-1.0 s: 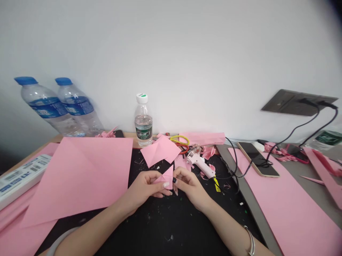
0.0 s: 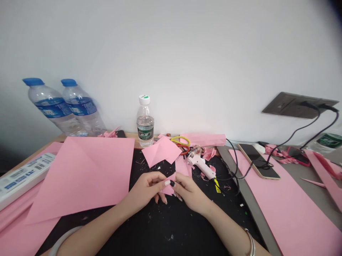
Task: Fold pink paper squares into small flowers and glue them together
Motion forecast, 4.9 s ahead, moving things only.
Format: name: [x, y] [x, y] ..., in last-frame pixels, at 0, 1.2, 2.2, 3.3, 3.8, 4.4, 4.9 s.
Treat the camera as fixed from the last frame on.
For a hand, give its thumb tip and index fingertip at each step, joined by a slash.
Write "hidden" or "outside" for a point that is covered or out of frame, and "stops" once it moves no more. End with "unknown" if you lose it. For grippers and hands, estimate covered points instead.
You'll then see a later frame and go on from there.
small folded pink paper: [169, 185] [169, 185] [166, 187] [167, 193] [167, 191] [167, 186] [172, 179]
left hand: [172, 182]/[169, 188] [173, 182]/[169, 190] [170, 187]/[170, 191] [171, 190]/[164, 198] [172, 186]/[165, 195] [172, 182]/[167, 191] [161, 166]/[168, 171]
right hand: [170, 182]/[174, 190] [172, 180]/[179, 191] [174, 184]/[174, 188] [171, 185]/[176, 194] [170, 183]/[176, 196] [170, 184]/[176, 192] [176, 177]/[175, 178]

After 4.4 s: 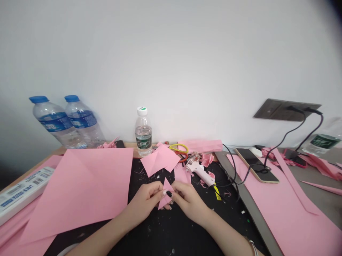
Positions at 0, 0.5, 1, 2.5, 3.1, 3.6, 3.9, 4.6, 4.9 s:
small folded pink paper: [166, 195] [171, 187] [165, 190] stops
left hand: [171, 190]/[166, 200] [160, 174]/[167, 179] [165, 184]/[168, 179] [172, 195]/[172, 183] [173, 197]/[172, 184] [172, 197]/[170, 186] stops
right hand: [169, 192]/[176, 201] [175, 184]/[173, 186] [170, 198]/[164, 191] [171, 188]/[175, 193] stops

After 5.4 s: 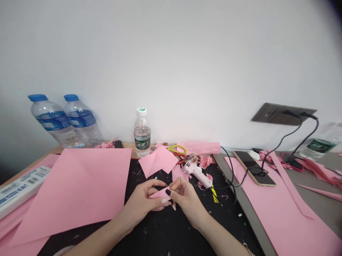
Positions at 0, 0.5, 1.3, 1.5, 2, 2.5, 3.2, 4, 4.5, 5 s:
small folded pink paper: [162, 195] [162, 196] [161, 194] [162, 194] [162, 191] [165, 184] [166, 195] [162, 190] [164, 194] [167, 203]
left hand: [168, 198]/[165, 186] [169, 201]/[167, 189] [168, 198]/[165, 185] [168, 197]/[166, 185] [166, 196]/[165, 183] [166, 192]/[169, 189] [168, 195]/[170, 201] [163, 185]/[168, 188] [168, 199]/[168, 191] [171, 209]/[168, 192]
right hand: [167, 190]/[174, 192] [168, 190]/[172, 192] [167, 189]/[173, 199] [168, 190]/[174, 202] [169, 189]/[174, 202] [169, 187]/[172, 194] [172, 189]/[165, 187] [172, 191]/[160, 189] [174, 191]/[168, 185] [170, 194]/[175, 206]

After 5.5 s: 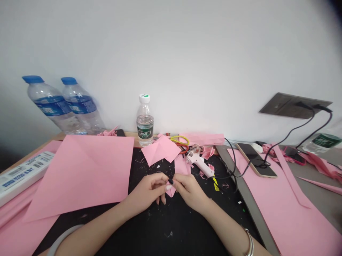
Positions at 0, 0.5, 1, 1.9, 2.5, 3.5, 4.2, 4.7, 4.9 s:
small folded pink paper: [170, 190] [170, 181] [168, 177] [167, 179] [169, 176] [164, 179] [168, 189] [169, 194] [168, 193]
left hand: [171, 185]/[170, 187] [171, 183]/[172, 188] [168, 177]/[171, 178] [170, 178]/[175, 174] [169, 177]/[173, 171] [167, 173]/[171, 173] [173, 187]/[173, 190] [173, 191]/[174, 197] [173, 190]/[174, 197]
right hand: [173, 180]/[180, 190] [177, 175]/[170, 175] [176, 177]/[171, 171] [174, 182]/[166, 172] [179, 175]/[170, 171] [176, 186]/[163, 173] [173, 181]/[181, 190] [171, 183]/[180, 194] [170, 183]/[180, 194]

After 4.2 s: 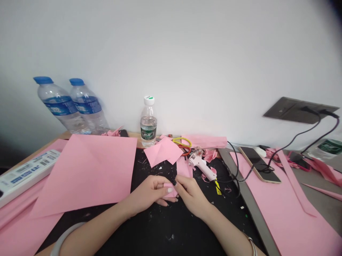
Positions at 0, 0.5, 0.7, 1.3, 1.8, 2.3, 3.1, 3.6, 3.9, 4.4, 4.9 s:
small folded pink paper: [170, 191] [171, 196] [170, 195] [171, 194] [170, 183] [170, 181] [167, 182] [169, 179] [171, 182] stops
left hand: [175, 189]/[175, 192] [175, 193]/[176, 199] [175, 192]/[176, 200] [176, 193]/[179, 199] [170, 180]/[175, 176] [168, 181]/[174, 175] [161, 183]/[172, 172] [166, 173]/[167, 185] [171, 177]/[167, 194] [171, 179]/[165, 194] [170, 179]/[164, 195]
right hand: [175, 183]/[183, 193] [173, 185]/[182, 197] [172, 185]/[182, 196] [175, 184]/[182, 195] [175, 181]/[178, 189] [172, 185]/[171, 190] [171, 187]/[169, 191] [175, 182]/[173, 187] stops

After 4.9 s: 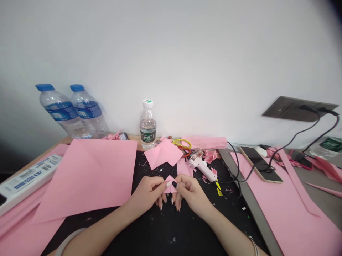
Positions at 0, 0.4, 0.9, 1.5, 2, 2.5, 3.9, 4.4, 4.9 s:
left hand: [170, 181]/[165, 197] [170, 185]/[161, 202] [168, 184]/[159, 200] [172, 184]/[164, 195] [170, 185]/[163, 201] [168, 183]/[164, 196] [170, 183]/[177, 180] stops
right hand: [173, 184]/[175, 189] [168, 191]/[173, 194] [168, 194]/[172, 195] [173, 186]/[173, 189] [174, 184]/[174, 192] [171, 194]/[174, 198] [175, 186]/[171, 179] [178, 188]/[170, 173] [177, 186]/[170, 174]

